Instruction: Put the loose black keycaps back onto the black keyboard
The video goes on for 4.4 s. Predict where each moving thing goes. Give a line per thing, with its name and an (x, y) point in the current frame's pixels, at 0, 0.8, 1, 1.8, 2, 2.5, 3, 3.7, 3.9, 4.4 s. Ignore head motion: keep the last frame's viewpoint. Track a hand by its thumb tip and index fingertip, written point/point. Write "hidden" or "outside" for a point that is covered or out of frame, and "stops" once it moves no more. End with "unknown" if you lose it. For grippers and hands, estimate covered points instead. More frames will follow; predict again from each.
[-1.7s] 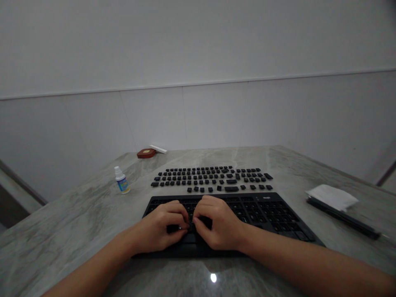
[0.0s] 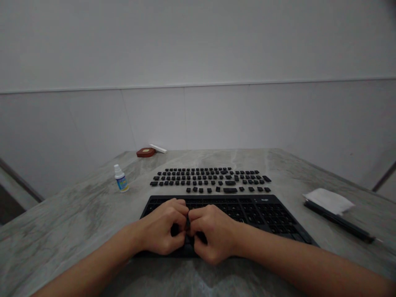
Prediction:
small black keycap: (188, 191) (188, 191) (189, 191) (190, 190) (198, 213) (200, 219) (195, 225) stops
left hand: (183, 234)/(180, 242) (178, 207)/(185, 201) (178, 207)/(186, 202) (178, 208)/(187, 202) (179, 209)/(188, 204) (194, 224)/(198, 221) (190, 230)/(196, 227) stops
right hand: (198, 243)/(193, 244) (196, 187)/(193, 189) (190, 184)/(189, 185) (192, 191)/(191, 192) (199, 214)/(199, 215) (202, 223)/(205, 221) (198, 229)/(198, 231) (198, 230)/(196, 233) (200, 229)/(196, 233) (207, 230)/(195, 234)

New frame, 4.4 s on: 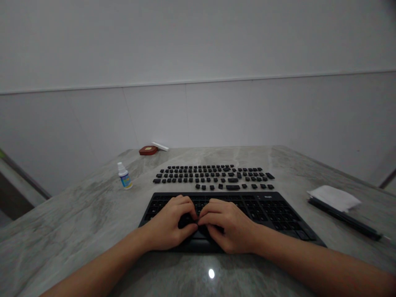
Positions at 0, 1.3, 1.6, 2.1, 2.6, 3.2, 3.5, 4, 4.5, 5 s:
left hand: (195, 226)/(196, 224) (194, 228)/(195, 236) (194, 229)/(195, 239) (197, 225)/(199, 232) (189, 211)/(198, 211) stops
right hand: (210, 226)/(199, 230) (212, 231)/(200, 233) (213, 237)/(205, 240) (215, 237)/(205, 238) (211, 195)/(206, 196) (200, 184)/(199, 183) (198, 186)/(198, 186) stops

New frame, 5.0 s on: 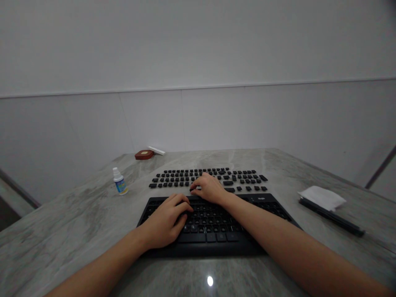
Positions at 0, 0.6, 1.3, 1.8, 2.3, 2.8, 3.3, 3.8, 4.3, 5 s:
small black keycap: (191, 191) (192, 191) (205, 216) (201, 224) (200, 225) (200, 225) (200, 226) (201, 227) (202, 228) hidden
left hand: (185, 216)/(194, 215) (185, 216)/(194, 215) (184, 215)/(194, 215) (188, 228)/(199, 232) (188, 229)/(199, 233) (188, 229)/(199, 232) (188, 229)/(200, 232) (189, 231)/(204, 234) (190, 231)/(206, 235) (197, 239)/(202, 245)
right hand: (193, 192)/(191, 189) (192, 192)/(193, 190) (206, 221)/(205, 216) (205, 233)/(203, 230) (205, 230)/(204, 231) (206, 229)/(203, 232) (204, 230)/(204, 232) (205, 230)/(203, 232) (206, 230)/(204, 233) (204, 236)/(209, 242)

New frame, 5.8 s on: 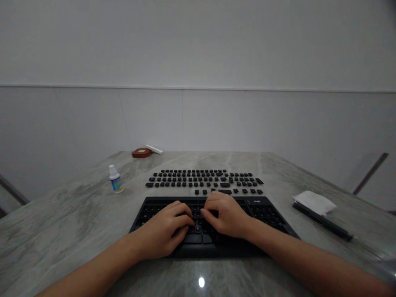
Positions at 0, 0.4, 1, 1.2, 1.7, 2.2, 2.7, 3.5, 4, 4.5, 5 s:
small black keycap: (197, 192) (197, 192) (197, 192) (197, 193) (204, 218) (210, 219) (206, 227) (205, 227) (206, 227) (208, 230) hidden
left hand: (186, 226)/(197, 229) (185, 227)/(198, 229) (186, 227)/(198, 230) (186, 227)/(198, 230) (186, 228)/(200, 229) (184, 235)/(208, 227) (187, 236)/(205, 235) (187, 236)/(204, 236) (187, 237)/(205, 235) (188, 239)/(211, 237) (192, 241)/(209, 242)
right hand: (202, 209)/(208, 217) (201, 183)/(200, 185) (197, 192)/(197, 193) (197, 192)/(196, 192) (207, 218)/(208, 218) (209, 224)/(211, 221) (208, 231)/(206, 227) (208, 233)/(209, 234) (214, 230)/(209, 234) (213, 233)/(208, 238) (211, 240)/(215, 245)

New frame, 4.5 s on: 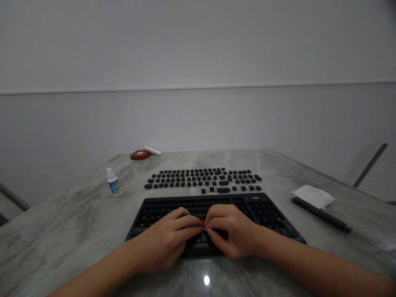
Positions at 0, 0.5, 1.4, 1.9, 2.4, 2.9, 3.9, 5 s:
small black keycap: (204, 191) (204, 191) (204, 191) (200, 194) (201, 194) (205, 190) (220, 220) (215, 226)
left hand: (186, 239)/(209, 236) (190, 240)/(207, 241) (189, 237)/(207, 236) (190, 236)/(207, 236) (189, 238)/(208, 237) (187, 238)/(208, 233) (208, 230)/(215, 218) (209, 230)/(215, 226)
right hand: (210, 232)/(207, 237) (209, 238)/(213, 244) (205, 189)/(204, 189) (203, 190)/(201, 189) (202, 192)/(200, 194) (206, 193)/(204, 191) (220, 223)/(212, 207) (218, 230)/(211, 213)

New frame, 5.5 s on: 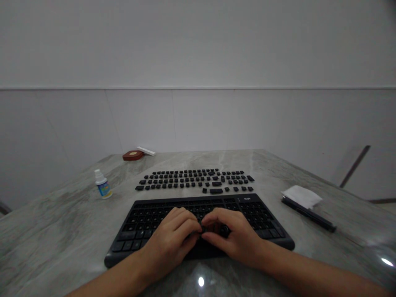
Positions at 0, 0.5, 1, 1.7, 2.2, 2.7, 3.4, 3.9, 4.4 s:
small black keycap: (203, 229) (202, 221) (201, 223) (202, 225) (201, 225) (200, 225) (200, 226) (200, 225) (199, 231)
left hand: (196, 231)/(201, 236) (190, 225)/(201, 220) (191, 230)/(203, 222) (194, 230)/(203, 222) (196, 228)/(201, 225) (193, 225)/(200, 224) (196, 226)/(201, 225) (190, 220)/(198, 223) (186, 223)/(202, 231)
right hand: (204, 235)/(204, 229) (208, 227)/(203, 225) (205, 225)/(204, 224) (207, 231)/(202, 221) (205, 229)/(201, 226) (204, 227)/(200, 228) (203, 225)/(202, 228) (203, 229)/(202, 230) (203, 230)/(199, 235)

